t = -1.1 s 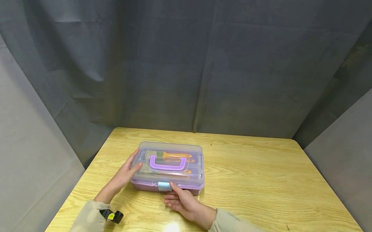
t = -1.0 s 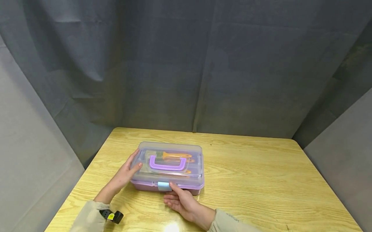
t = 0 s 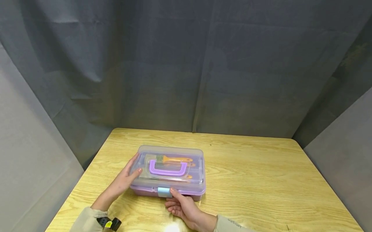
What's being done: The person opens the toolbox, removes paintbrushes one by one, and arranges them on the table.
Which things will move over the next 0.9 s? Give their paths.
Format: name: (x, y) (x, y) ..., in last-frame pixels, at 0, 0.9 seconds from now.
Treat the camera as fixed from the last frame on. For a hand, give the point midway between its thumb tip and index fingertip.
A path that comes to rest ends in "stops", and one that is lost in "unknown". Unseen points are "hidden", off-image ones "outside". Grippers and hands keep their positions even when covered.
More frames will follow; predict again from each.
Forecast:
right hand: (174, 192) (178, 202)

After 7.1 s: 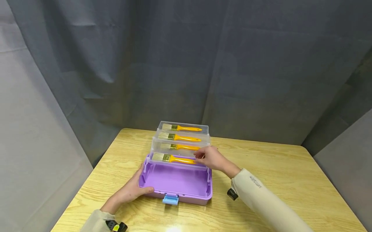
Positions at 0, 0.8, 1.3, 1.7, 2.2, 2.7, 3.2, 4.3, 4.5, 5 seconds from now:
yellow-handled paintbrush: (175, 159) (174, 157) (179, 155) (192, 153) (220, 148) (240, 148) (241, 155) (235, 168) (232, 168) (228, 168)
right hand: (199, 157) (193, 156) (196, 152) (211, 149) (239, 147) (258, 150) (257, 155) (242, 172) (238, 173) (231, 174)

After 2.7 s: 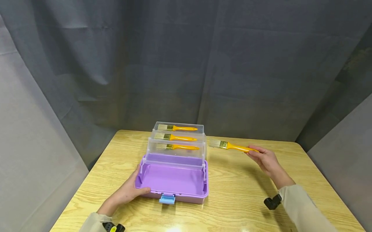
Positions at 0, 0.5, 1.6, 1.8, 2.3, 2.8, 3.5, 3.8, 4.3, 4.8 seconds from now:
yellow-handled paintbrush: (234, 146) (235, 153) (229, 165) (226, 166) (222, 166) (221, 167) (223, 169) stops
right hand: (252, 148) (252, 153) (237, 170) (234, 171) (227, 172) (227, 172) (229, 176) (230, 177) (224, 167) (204, 155)

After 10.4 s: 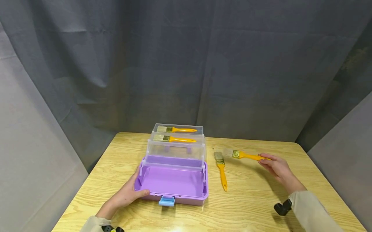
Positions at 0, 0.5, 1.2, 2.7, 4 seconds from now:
yellow-handled paintbrush: (247, 155) (249, 160) (242, 168) (233, 174) (233, 174)
right hand: (263, 155) (262, 162) (251, 173) (243, 179) (203, 139)

